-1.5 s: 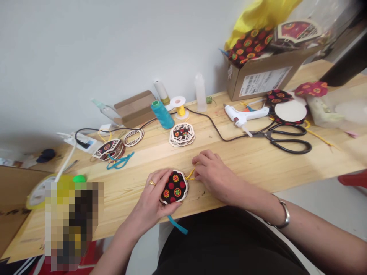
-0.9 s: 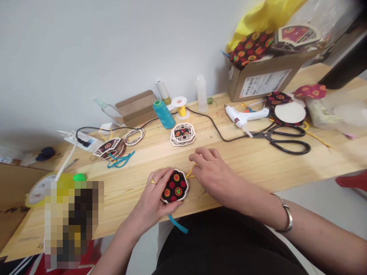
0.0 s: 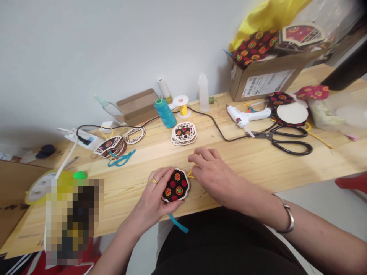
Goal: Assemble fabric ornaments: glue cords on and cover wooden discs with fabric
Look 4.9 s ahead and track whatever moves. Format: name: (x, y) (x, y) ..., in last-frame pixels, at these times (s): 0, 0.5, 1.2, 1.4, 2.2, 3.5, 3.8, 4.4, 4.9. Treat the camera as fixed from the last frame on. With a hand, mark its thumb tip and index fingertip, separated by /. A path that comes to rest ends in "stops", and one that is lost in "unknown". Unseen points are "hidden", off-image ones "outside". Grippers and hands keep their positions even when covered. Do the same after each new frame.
left hand: (180, 195)/(177, 169) (180, 196)/(177, 169) (180, 196)/(177, 169) (179, 196)/(176, 169) (179, 196)/(177, 169) (180, 196)/(177, 169) (180, 196)/(177, 169) (179, 196)/(180, 179) (179, 195)/(180, 178)
right hand: (197, 176)/(196, 178) (193, 174)/(195, 176) (196, 172)/(195, 176) (196, 173)/(194, 177) (193, 178)/(193, 180) (195, 175)/(193, 176) (191, 177)/(190, 179) (190, 176)/(189, 180) (195, 169)/(187, 169)

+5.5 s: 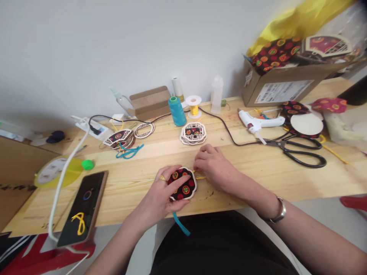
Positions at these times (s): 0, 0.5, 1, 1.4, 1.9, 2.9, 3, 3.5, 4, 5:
left hand: (184, 195)/(190, 177) (184, 195)/(190, 175) (184, 195)/(191, 177) (184, 195)/(189, 177) (184, 195)/(190, 176) (184, 195)/(192, 178) (184, 195)/(192, 178) (184, 195)/(188, 170) stops
right hand: (196, 169)/(197, 174) (195, 172)/(198, 174) (195, 173)/(198, 174) (199, 173)/(200, 175) (203, 177)/(202, 178) (201, 177)/(202, 178) (202, 177)/(202, 178) (206, 180)/(203, 181) (202, 174)/(196, 170) (199, 175)/(199, 176)

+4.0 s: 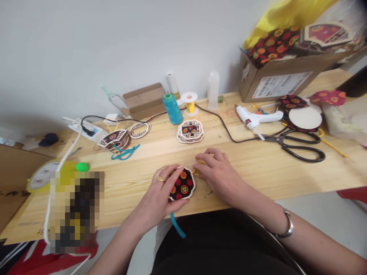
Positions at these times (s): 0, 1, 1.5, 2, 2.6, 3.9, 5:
left hand: (183, 195)/(185, 168) (183, 195)/(184, 168) (183, 195)/(190, 180) (183, 195)/(187, 175) (183, 195)/(190, 177) (185, 196)/(185, 168) (186, 194)/(186, 170)
right hand: (200, 173)/(194, 169) (197, 174)/(197, 175) (196, 175)/(195, 174) (195, 174)/(195, 174) (196, 175)/(195, 174) (194, 184)/(193, 182) (214, 194)/(192, 183)

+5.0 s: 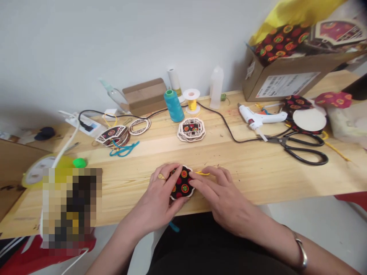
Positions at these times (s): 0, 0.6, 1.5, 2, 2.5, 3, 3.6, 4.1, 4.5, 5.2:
white hot glue gun: (257, 119) (257, 119) (257, 119) (257, 119) (257, 119) (257, 119) (256, 115) (252, 160) (233, 175) (228, 176)
left hand: (185, 194)/(186, 169) (184, 194)/(185, 169) (185, 198)/(184, 165) (181, 194)/(180, 162) (181, 195)/(181, 163) (179, 189)/(175, 164) (185, 191)/(178, 165) (188, 194)/(179, 166) (189, 196)/(180, 164) (186, 192)/(181, 165)
right hand: (214, 194)/(192, 183) (206, 193)/(191, 188) (235, 169)/(223, 159) (234, 170)/(223, 160) (232, 171)/(221, 161) (267, 132)/(255, 122) (257, 120)/(256, 111) (246, 162)/(240, 157) (224, 186)/(230, 177) (220, 188)/(230, 179)

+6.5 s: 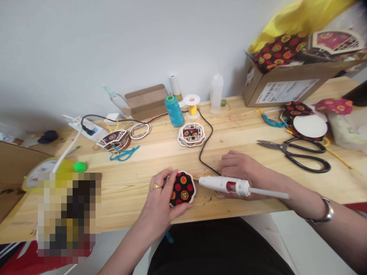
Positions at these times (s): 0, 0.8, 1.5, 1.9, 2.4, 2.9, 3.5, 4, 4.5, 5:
white hot glue gun: (228, 185) (231, 179) (236, 127) (238, 131) stops
left hand: (185, 198)/(180, 171) (188, 199)/(180, 171) (188, 201)/(179, 170) (190, 204)/(180, 170) (191, 207)/(178, 171) (189, 201)/(180, 171) (189, 200)/(181, 171) stops
right hand: (220, 195)/(231, 187) (220, 186)/(232, 179) (240, 133)/(237, 127) (222, 167)/(214, 159) (213, 200)/(201, 197) (214, 202)/(206, 202) (214, 201)/(198, 198) (207, 202)/(197, 204) (209, 202)/(197, 203) (224, 197)/(209, 194)

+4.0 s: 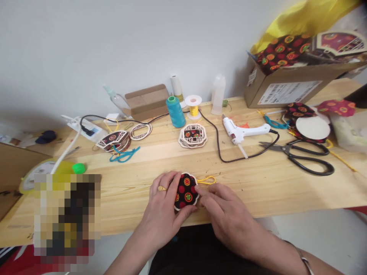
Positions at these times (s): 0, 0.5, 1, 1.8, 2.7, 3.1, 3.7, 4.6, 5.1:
left hand: (191, 202)/(183, 175) (191, 201)/(183, 175) (190, 200)/(183, 175) (191, 202)/(181, 171) (187, 206)/(197, 184) (188, 202)/(196, 185) (189, 203)/(197, 186) (187, 204)/(199, 187) (187, 203)/(196, 180)
right hand: (210, 205)/(199, 207) (212, 205)/(199, 206) (227, 201)/(213, 198) (232, 193)/(224, 193) (232, 194)/(222, 196) (231, 194)/(222, 196) stops

